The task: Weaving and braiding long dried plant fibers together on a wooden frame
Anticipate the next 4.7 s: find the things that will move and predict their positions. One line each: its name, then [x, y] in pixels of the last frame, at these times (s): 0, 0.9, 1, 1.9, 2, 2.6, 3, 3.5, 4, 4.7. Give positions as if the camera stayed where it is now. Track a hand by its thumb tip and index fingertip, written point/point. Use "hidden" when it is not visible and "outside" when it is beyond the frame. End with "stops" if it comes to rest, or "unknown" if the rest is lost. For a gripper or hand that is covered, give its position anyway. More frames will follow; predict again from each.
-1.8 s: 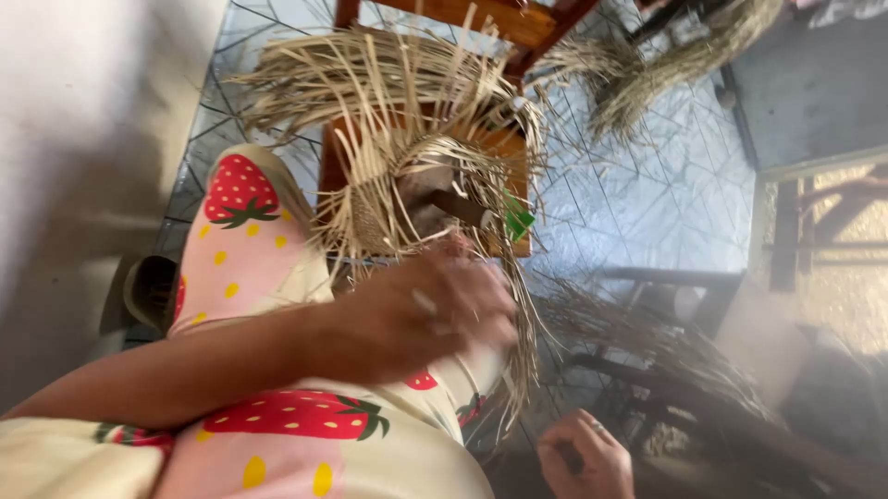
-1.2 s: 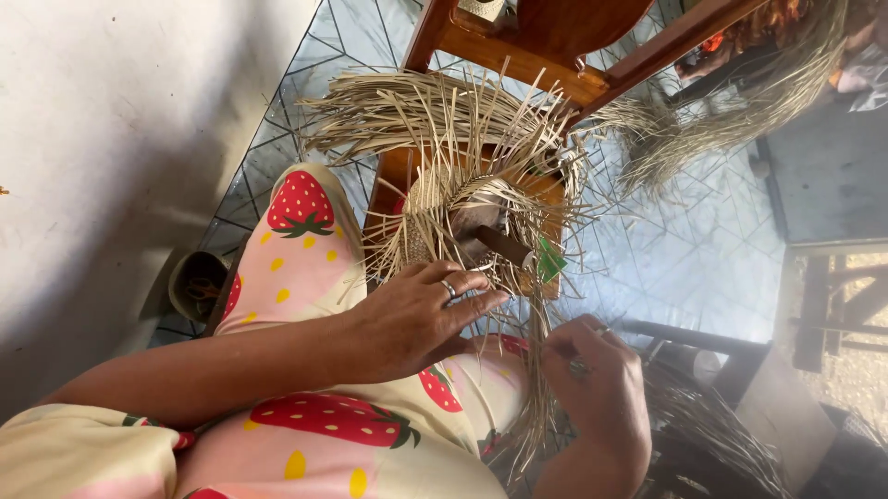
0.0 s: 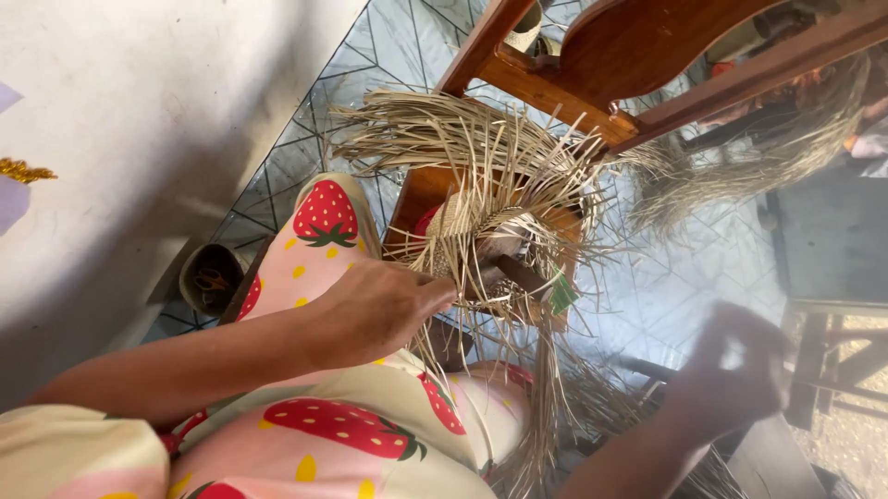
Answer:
left hand: [432, 309]/[434, 304] [377, 165]/[393, 154] [413, 213]/[423, 206] [437, 225]/[442, 229] [436, 222]/[443, 225] [433, 241]/[439, 234] [435, 240]/[439, 235] [434, 243]/[437, 236] [435, 246]/[436, 242] [432, 247]/[441, 242]
right hand: [719, 312]/[712, 303] [466, 246]/[469, 241] [461, 244]/[466, 242] [455, 245]/[453, 243] [455, 246]/[451, 244] [465, 242]/[470, 237] [526, 227]/[526, 230] [459, 262]/[462, 253] [459, 245]/[454, 239] [443, 244]/[444, 238]

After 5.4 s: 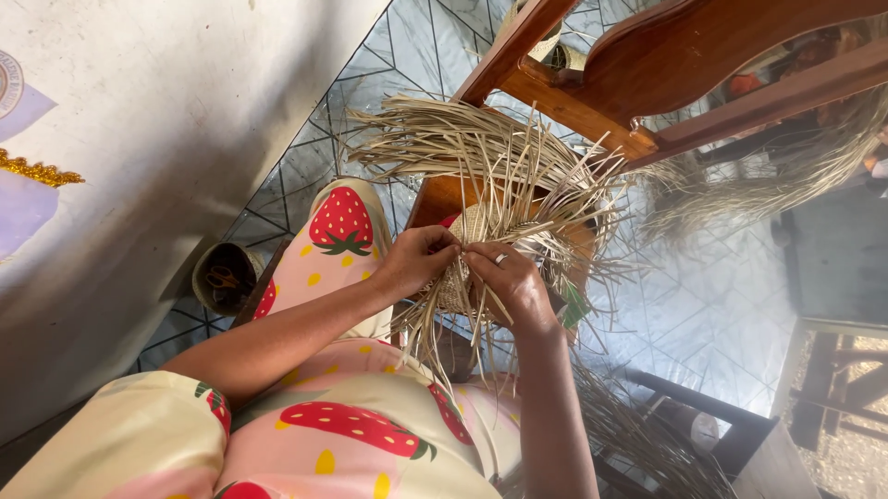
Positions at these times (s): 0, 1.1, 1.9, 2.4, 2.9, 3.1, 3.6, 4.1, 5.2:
left hand: [453, 251]/[459, 251] [458, 258]/[460, 253] [464, 256]/[460, 252] [461, 254]/[463, 254] [462, 253]/[456, 251] [465, 250]/[460, 247] [467, 246]/[451, 249] [477, 251]/[452, 241] [483, 255]/[477, 251]
right hand: [467, 265]/[465, 261] [470, 252]/[467, 254] [475, 236]/[474, 237] [473, 261]/[470, 257] [474, 240]/[468, 244] [478, 238]/[484, 238] [464, 288]/[466, 296] [509, 277]/[509, 273] [478, 259]/[480, 254]

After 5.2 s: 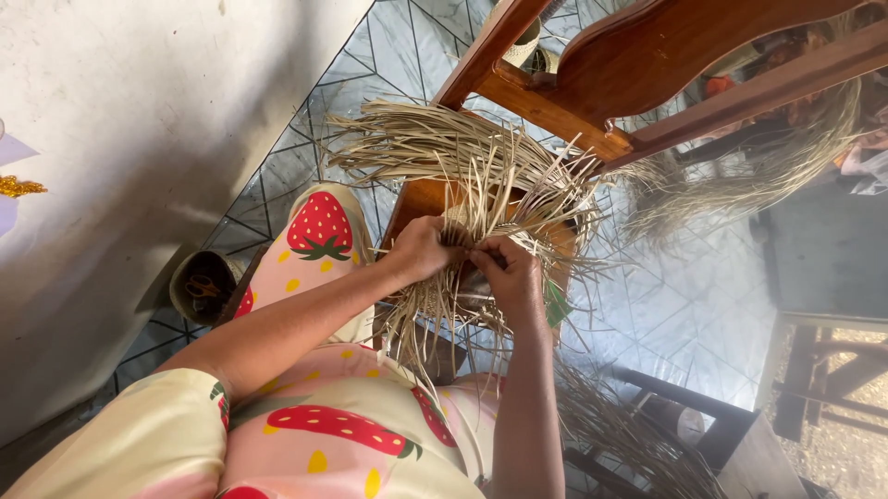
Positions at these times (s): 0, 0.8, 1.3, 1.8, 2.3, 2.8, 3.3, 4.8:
left hand: [470, 254]/[465, 250] [474, 240]/[449, 247] [453, 260]/[425, 250] [454, 263]/[439, 254] [446, 252]/[437, 244] [431, 245]/[435, 244] [435, 256]/[436, 254] [437, 280]/[432, 281]
right hand: [465, 258]/[467, 253] [424, 275]/[415, 277] [426, 279]/[418, 279] [477, 236]/[481, 245] [523, 213]/[526, 221] [477, 282]/[490, 260] [508, 297]/[518, 289] [478, 269]/[475, 263]

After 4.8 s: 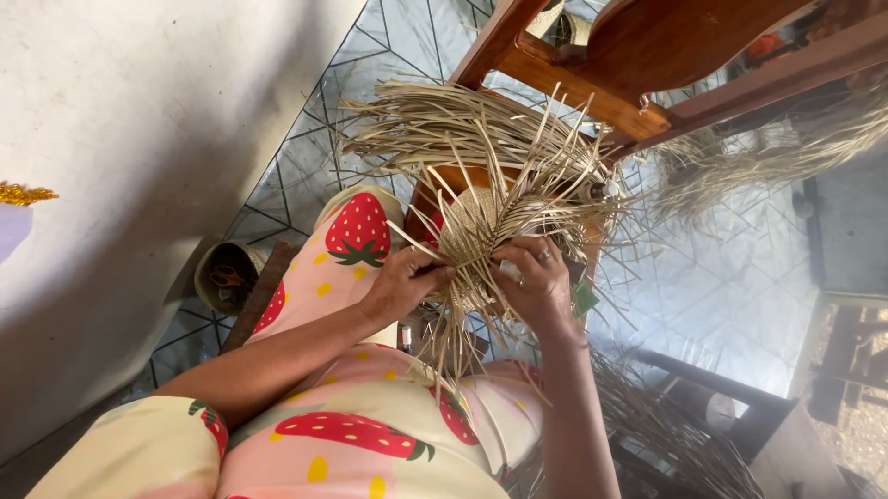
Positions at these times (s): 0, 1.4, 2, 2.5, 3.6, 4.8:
partly woven straw basket on wooden mold: [490, 247] [488, 251] [483, 249] [481, 249] [478, 249] [471, 252]
right hand: [495, 262]/[492, 256] [463, 287]/[461, 279] [450, 270]/[450, 270] [460, 275]/[451, 274] [459, 271]/[451, 268] [457, 252]/[450, 251]

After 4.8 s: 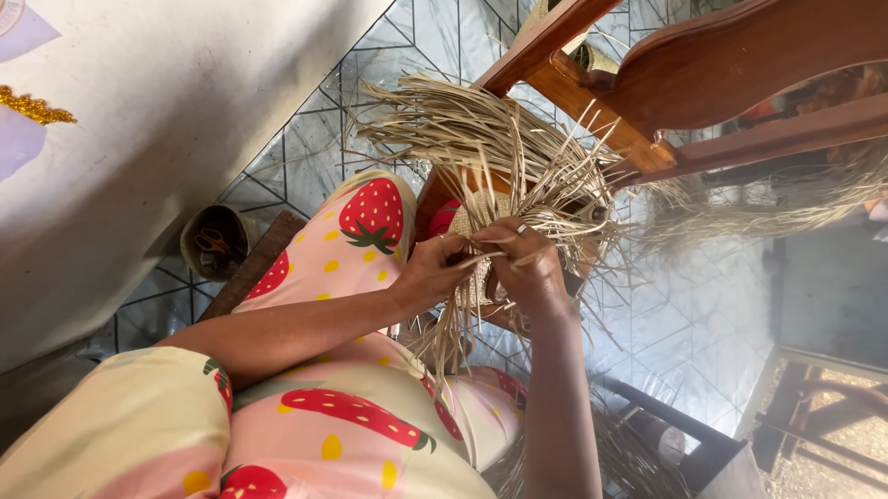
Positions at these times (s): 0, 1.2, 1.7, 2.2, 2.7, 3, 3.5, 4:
partly woven straw basket on wooden mold: [495, 249] [502, 248] [514, 251] [500, 245] stops
left hand: [473, 265]/[466, 269] [473, 265]/[474, 263] [481, 273]/[472, 270] [478, 254]/[471, 252] [477, 252]/[475, 257] [479, 257]/[484, 253] stops
right hand: [483, 247]/[477, 245] [482, 272]/[486, 263] [490, 248]/[488, 249] [492, 258]/[495, 244] [500, 269]/[495, 260] [484, 241]/[486, 236] [495, 268]/[492, 251] [490, 271]/[492, 260]

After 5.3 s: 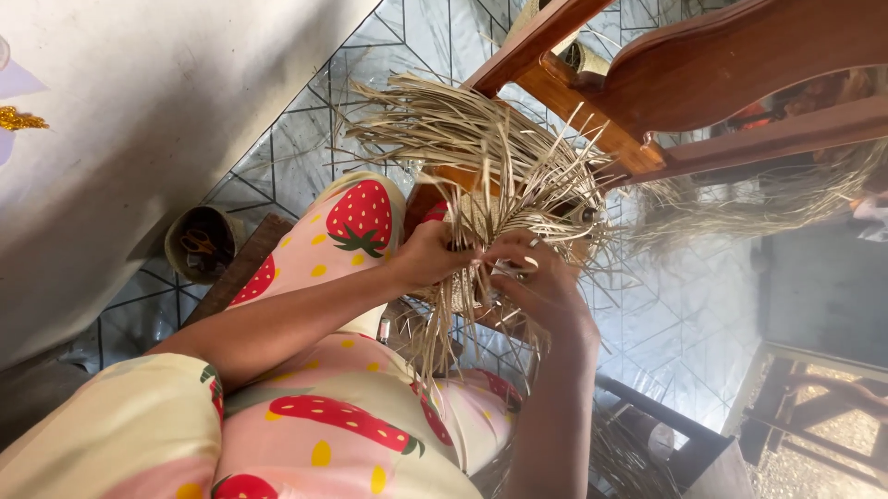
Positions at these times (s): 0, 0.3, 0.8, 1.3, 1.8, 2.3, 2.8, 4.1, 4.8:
small bundle of dried fibers: hidden hidden hidden hidden hidden hidden hidden [521, 374] [471, 372]
right hand: [489, 287]/[485, 271] [485, 267]/[486, 262] [483, 269]/[482, 269] [477, 237]/[476, 240] [480, 257]/[484, 248] [498, 258]/[490, 252] [482, 250]/[490, 242] [533, 347]/[540, 339] [556, 340]/[565, 322]

